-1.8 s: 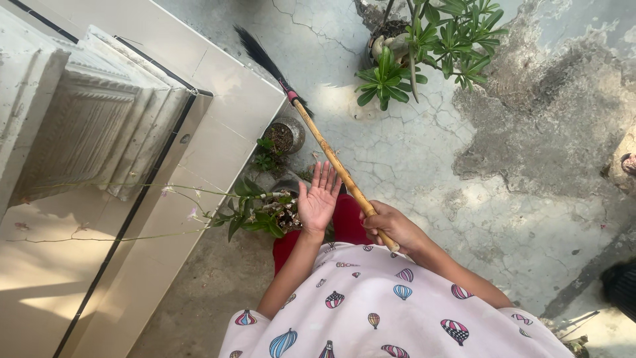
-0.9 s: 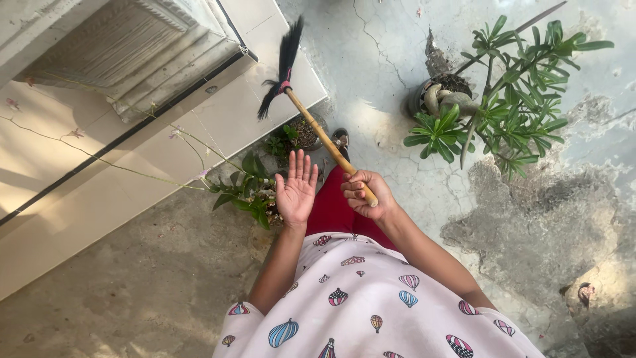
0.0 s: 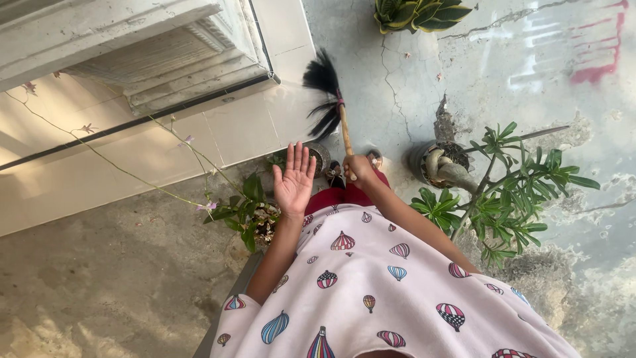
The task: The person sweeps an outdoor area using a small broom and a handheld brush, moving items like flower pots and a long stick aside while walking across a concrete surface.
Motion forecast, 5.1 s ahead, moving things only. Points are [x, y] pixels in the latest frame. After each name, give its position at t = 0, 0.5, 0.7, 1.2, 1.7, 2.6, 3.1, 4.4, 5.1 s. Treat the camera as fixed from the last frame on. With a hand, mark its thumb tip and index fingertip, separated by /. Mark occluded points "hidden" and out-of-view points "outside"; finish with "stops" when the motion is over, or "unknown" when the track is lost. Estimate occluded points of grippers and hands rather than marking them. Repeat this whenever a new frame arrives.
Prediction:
small broom with black bristles and wooden handle: [343, 119] [338, 82] [346, 98] outside outside outside [370, 29] outside outside
left hand: [272, 163]/[290, 144] [288, 122]/[311, 102] [294, 97]/[314, 73] [310, 57]/[324, 28] [314, 31]/outside [319, 66]/[325, 33] [340, 62]/[350, 28] [346, 50]/[338, 17] [368, 48]/[363, 14]
right hand: [345, 164]/[347, 165] [376, 142]/[378, 140] [386, 110]/[386, 109] [357, 25]/[361, 25] outside [389, 9]/[397, 7] [451, 18]/[447, 29] outside outside

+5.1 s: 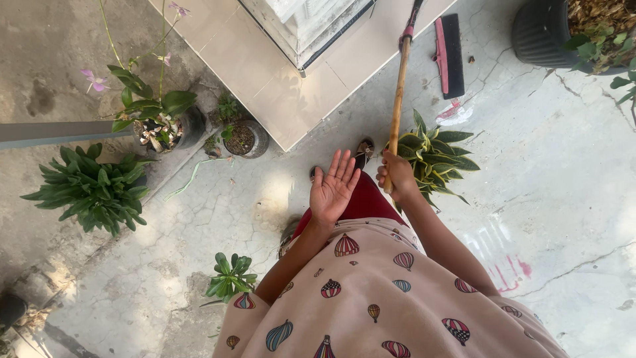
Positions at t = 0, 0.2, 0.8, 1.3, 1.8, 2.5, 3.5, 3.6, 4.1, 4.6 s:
small broom with black bristles and wooden handle: [401, 80] [345, 97] [303, 150] [388, 91] [480, 47] [450, 6] outside outside outside outside
left hand: [317, 166]/[339, 151] [309, 171]/[329, 154] [310, 164]/[329, 145] [342, 134]/[367, 117] [375, 115]/[404, 102] [405, 19]/[439, 14] outside outside outside outside
right hand: [386, 151]/[385, 160] [362, 156]/[364, 165] [356, 197]/[358, 199] [418, 116]/[426, 118] [443, 111]/[447, 116] [455, 47]/[453, 50] [518, 26]/[510, 33] [504, 24]/[500, 32] outside outside

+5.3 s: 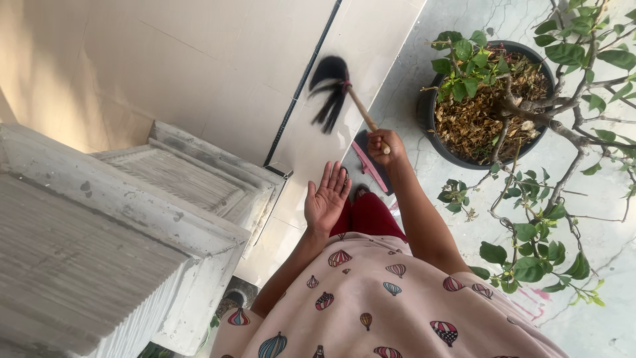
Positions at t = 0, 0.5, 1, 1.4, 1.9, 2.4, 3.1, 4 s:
small broom with black bristles and wooden handle: [352, 95] [395, 88] [346, 83] outside outside outside outside outside
left hand: [310, 178]/[330, 162] [314, 150]/[337, 133] [320, 107]/[342, 86] [357, 66]/[382, 44] outside outside outside outside
right hand: [370, 134]/[370, 135] [381, 157]/[385, 161] [373, 108]/[378, 110] [378, 58]/[378, 61] outside [438, 11]/[445, 16] outside outside

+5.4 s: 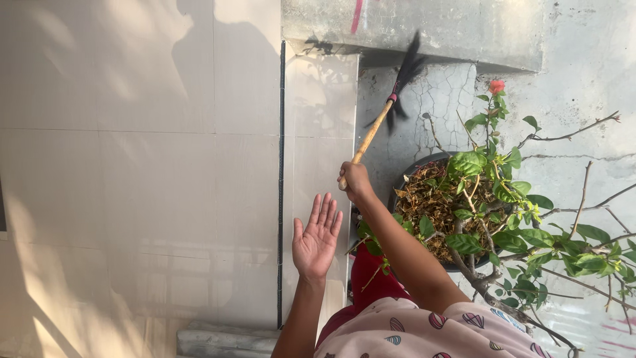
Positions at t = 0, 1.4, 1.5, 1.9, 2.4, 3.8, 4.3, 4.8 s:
small broom with black bristles and wooden handle: [383, 113] [316, 200] [303, 228] [312, 296] [309, 324] outside outside outside
left hand: [296, 216]/[320, 195] outside outside outside outside outside outside outside
right hand: [343, 168]/[343, 169] [308, 236]/[312, 236] [304, 266]/[306, 266] [321, 338]/[322, 341] outside outside outside outside

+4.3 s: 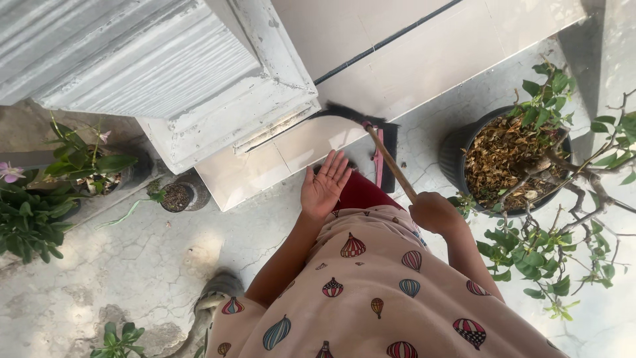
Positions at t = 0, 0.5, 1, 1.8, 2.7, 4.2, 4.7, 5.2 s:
small broom with black bristles and wooden handle: [380, 145] [374, 116] [294, 182] [224, 188] [153, 291] outside outside outside
left hand: [308, 165]/[334, 152] [315, 174]/[338, 154] [293, 217]/[294, 191] [228, 248]/[218, 224] [186, 308]/[168, 290] outside/[16, 347] outside outside
right hand: [415, 211]/[423, 214] [394, 168]/[394, 165] [339, 193]/[342, 190] [273, 192]/[276, 189] [192, 262]/[194, 259] [16, 308]/[20, 307] outside outside

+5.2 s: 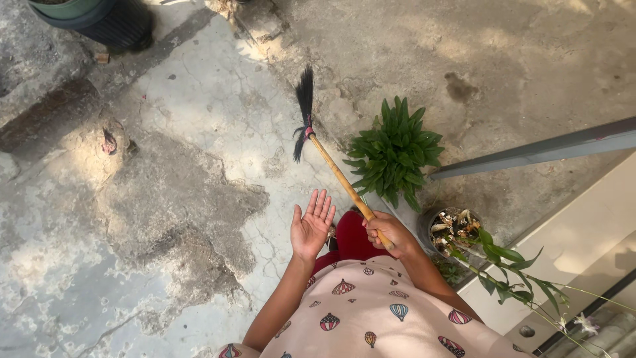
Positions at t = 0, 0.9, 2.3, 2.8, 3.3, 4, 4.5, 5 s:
small broom with black bristles and wooden handle: [324, 154] [409, 19] outside outside outside outside outside outside
left hand: [296, 204]/[317, 190] [357, 58]/[381, 56] outside outside outside outside outside outside
right hand: [368, 225]/[366, 224] [411, 100]/[410, 100] outside outside outside/[635, 53] outside outside outside

